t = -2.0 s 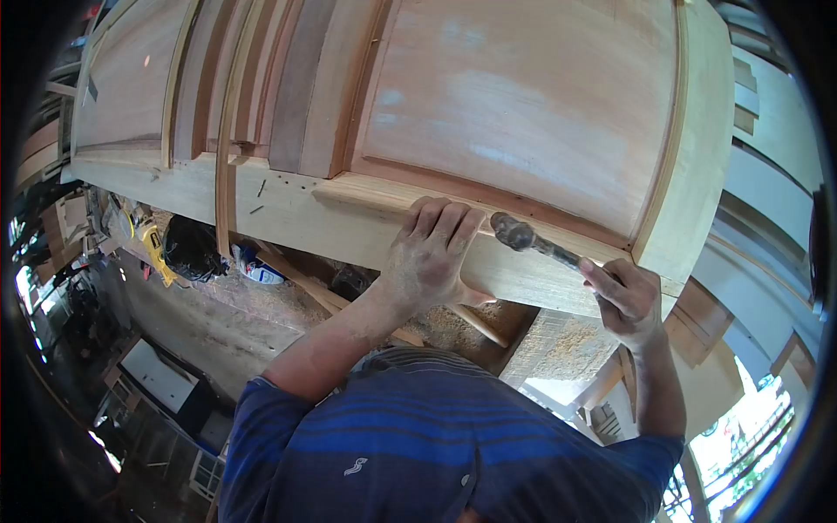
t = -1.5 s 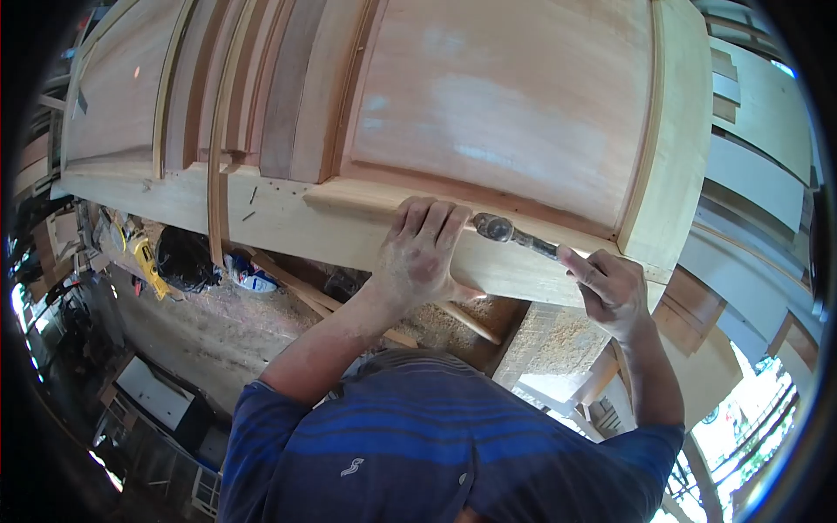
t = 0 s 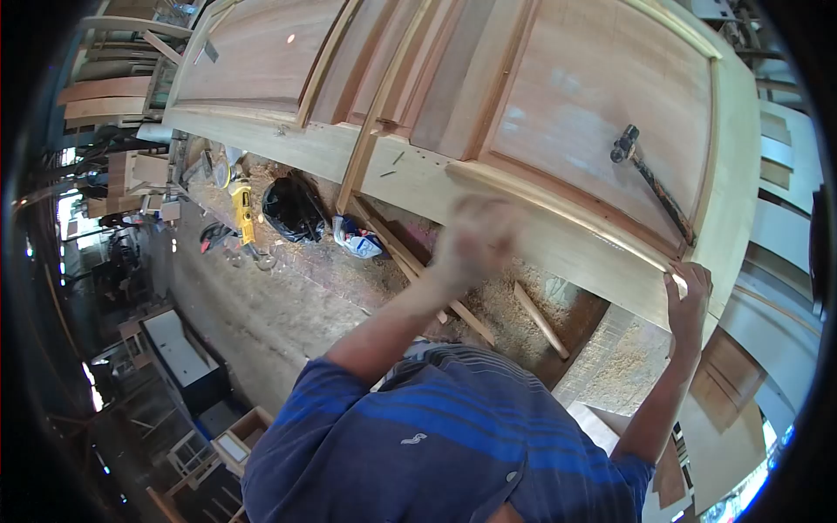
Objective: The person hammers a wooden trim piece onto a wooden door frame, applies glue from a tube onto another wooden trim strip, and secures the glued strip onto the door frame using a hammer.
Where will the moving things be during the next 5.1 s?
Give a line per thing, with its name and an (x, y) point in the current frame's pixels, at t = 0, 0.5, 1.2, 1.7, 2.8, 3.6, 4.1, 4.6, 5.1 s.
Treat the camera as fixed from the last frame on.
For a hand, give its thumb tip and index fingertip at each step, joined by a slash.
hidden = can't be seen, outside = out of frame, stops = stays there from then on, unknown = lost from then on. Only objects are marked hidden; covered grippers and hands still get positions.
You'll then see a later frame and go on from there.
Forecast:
ball-peen hammer: (651, 183) (653, 178) (585, 389) (624, 385) (685, 332) (690, 325) (699, 332) (687, 326) (703, 337)
left hand: (516, 233)/(518, 215) (393, 180)/(389, 173) (559, 284)/(567, 269) (687, 265)/(693, 259) (676, 272)/(681, 261) stops
right hand: (671, 276)/(677, 267) (659, 204)/(673, 197) (568, 405)/(554, 404) (601, 405)/(600, 394) (662, 359)/(667, 350) (666, 359)/(692, 342) (674, 364)/(701, 350) (668, 359)/(690, 343) (670, 364)/(697, 353)

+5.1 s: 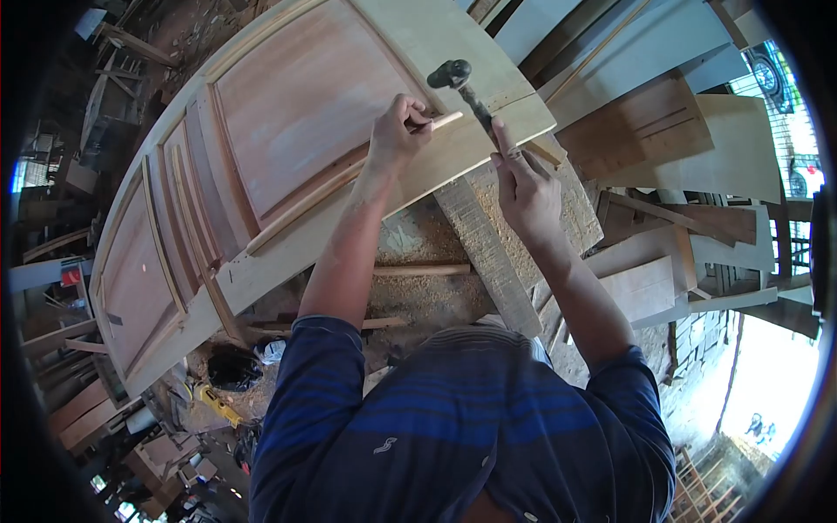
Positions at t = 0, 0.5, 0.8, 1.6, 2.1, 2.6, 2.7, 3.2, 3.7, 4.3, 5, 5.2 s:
ball-peen hammer: (483, 115) (498, 125) (486, 133) (478, 107) (484, 118) (468, 132) (479, 113) (467, 141) (466, 141) (569, 218) (434, 262) (427, 263)
left hand: (430, 126)/(418, 110) (426, 134)/(417, 124) (427, 134)/(418, 124) (426, 133)/(421, 125) (427, 135)/(422, 128) (427, 135)/(420, 125) (426, 135)/(420, 126) (427, 132)/(421, 124) (426, 135)/(420, 125) (448, 120)/(442, 116) (284, 280)/(279, 278) (230, 322)/(223, 322)
right hand: (495, 164)/(489, 127) (513, 170)/(512, 135) (503, 173)/(500, 137) (496, 156)/(492, 118) (493, 159)/(492, 126) (493, 169)/(485, 136) (495, 162)/(491, 124) (492, 181)/(480, 147) (490, 178)/(480, 145) (563, 254)/(574, 228) (461, 280)/(457, 256) (454, 284)/(452, 261)

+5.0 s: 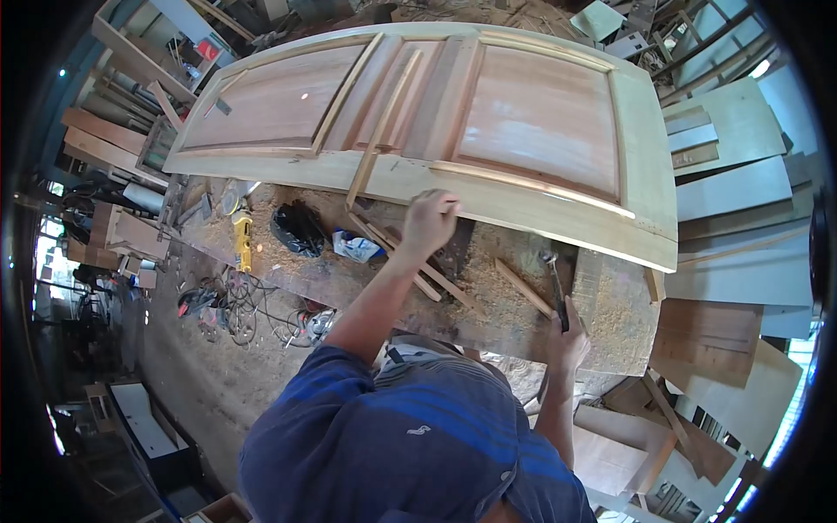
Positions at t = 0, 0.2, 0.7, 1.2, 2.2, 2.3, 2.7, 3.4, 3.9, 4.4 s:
ball-peen hammer: (557, 288) (478, 271) (398, 274) (389, 293) (371, 223) stops
thin pale wooden strip: (381, 128) (384, 120) (381, 128) (369, 142) (362, 130) stops
left hand: (458, 205)/(454, 200) (368, 191)/(362, 186) (350, 187)/(356, 192) (341, 199)/(354, 197) (399, 166)/(396, 158) (399, 167)/(394, 154) (391, 170)/(387, 167) (321, 221)/(319, 220) (331, 222)/(328, 220) (335, 217)/(333, 214)
right hand: (559, 316)/(570, 298) (548, 316)/(561, 300) (524, 312)/(540, 301) (504, 317)/(521, 306) (503, 300)/(512, 291) (495, 286)/(504, 276) (417, 159)/(421, 152) (382, 149)/(385, 152) stops

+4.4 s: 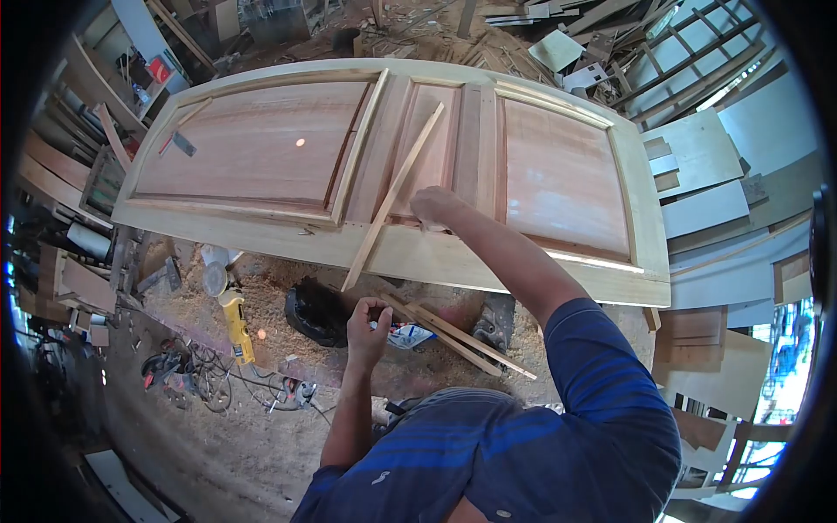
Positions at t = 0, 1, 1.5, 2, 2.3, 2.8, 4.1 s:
ball-peen hammer: (571, 368) (571, 368) (571, 368) (571, 368) (571, 368) (586, 371) (736, 467)
blue and white glue pouch: (409, 335) (409, 335) (409, 335) (409, 335) (409, 335) (409, 335) (653, 434)
left hand: (388, 310)/(383, 306) (390, 315)/(384, 311) (405, 304)/(403, 299) (406, 301)/(422, 301) (393, 332)/(388, 322) (398, 344)/(391, 334) (669, 430)/(660, 432)
right hand: (420, 227)/(425, 218) (433, 229)/(426, 222) (434, 228)/(431, 218) (431, 323)/(431, 317) (549, 323)/(554, 317) (576, 350)/(584, 348) (673, 425)/(667, 432)

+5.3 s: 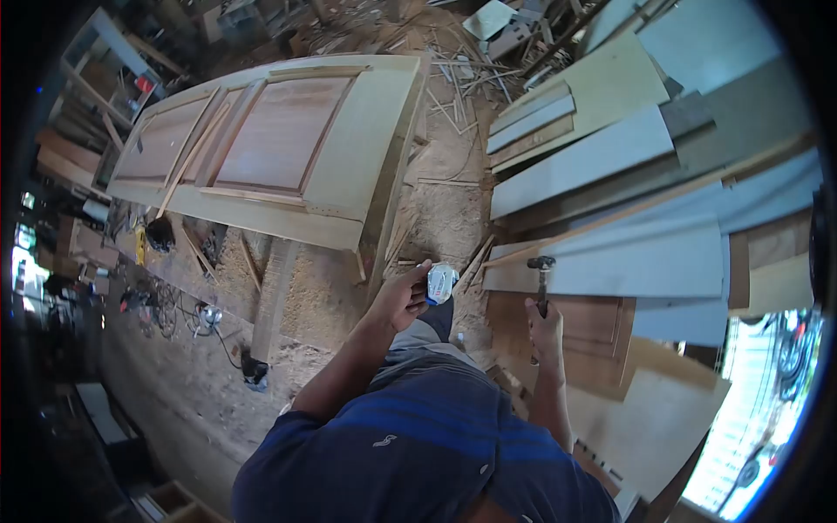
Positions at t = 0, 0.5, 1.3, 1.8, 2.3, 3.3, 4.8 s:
ball-peen hammer: (543, 293) (522, 116) outside outside outside (273, 25) (243, 37)
blue and white glue pouch: (441, 282) (423, 22) outside outside outside (260, 26) (255, 47)
wooden trim molding strip: (315, 72) (315, 72) (315, 72) (315, 72) (315, 72) (315, 72) (342, 36)
left hand: (426, 262)/(429, 276) (442, 91)/(449, 100) (420, 5)/(428, 9) (384, 3)/(391, 4) (350, 1)/(354, 4) (271, 77)/(273, 77) (332, 21)/(333, 25)
right hand: (529, 303)/(532, 314) (525, 144)/(534, 155) (473, 10)/(478, 13) outside outside (281, 32)/(278, 36) (274, 97)/(266, 109)

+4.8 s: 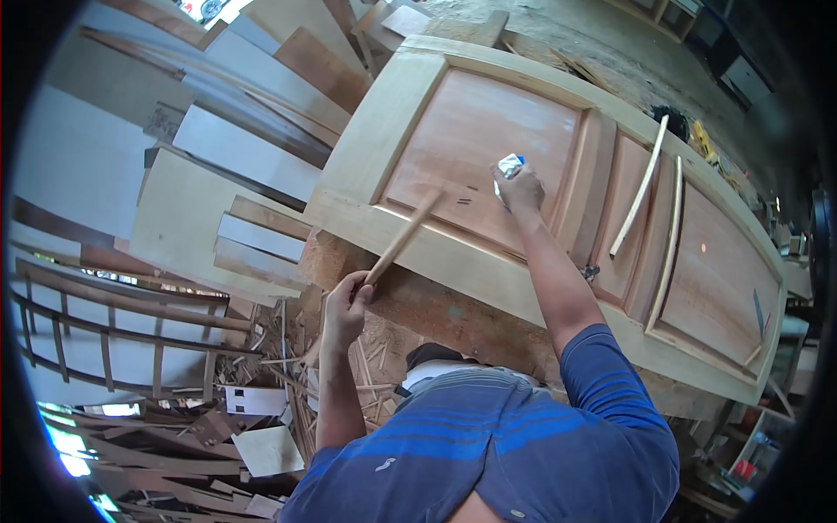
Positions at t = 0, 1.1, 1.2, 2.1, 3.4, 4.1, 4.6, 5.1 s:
blue and white glue pouch: (509, 173) (487, 207) (490, 202) (480, 218) (437, 299) (568, 256) (626, 187) (626, 187)
wooden trim molding strip: (373, 275) (437, 245) (440, 243) (449, 226) (408, 162) (395, 149) (444, 246) (460, 257)
left hand: (370, 286)/(371, 275) (400, 272)/(416, 262) (402, 272)/(419, 261) (411, 246)/(433, 237) (368, 145)/(388, 130) (386, 167)/(391, 152) (458, 242)/(466, 235) (473, 252)/(483, 246)
right hand: (495, 170)/(515, 175) (468, 206)/(502, 195) (473, 202)/(506, 188) (463, 210)/(493, 200) (437, 308)/(455, 294) (557, 263)/(578, 249) (597, 239)/(599, 235) (554, 288)/(556, 285)

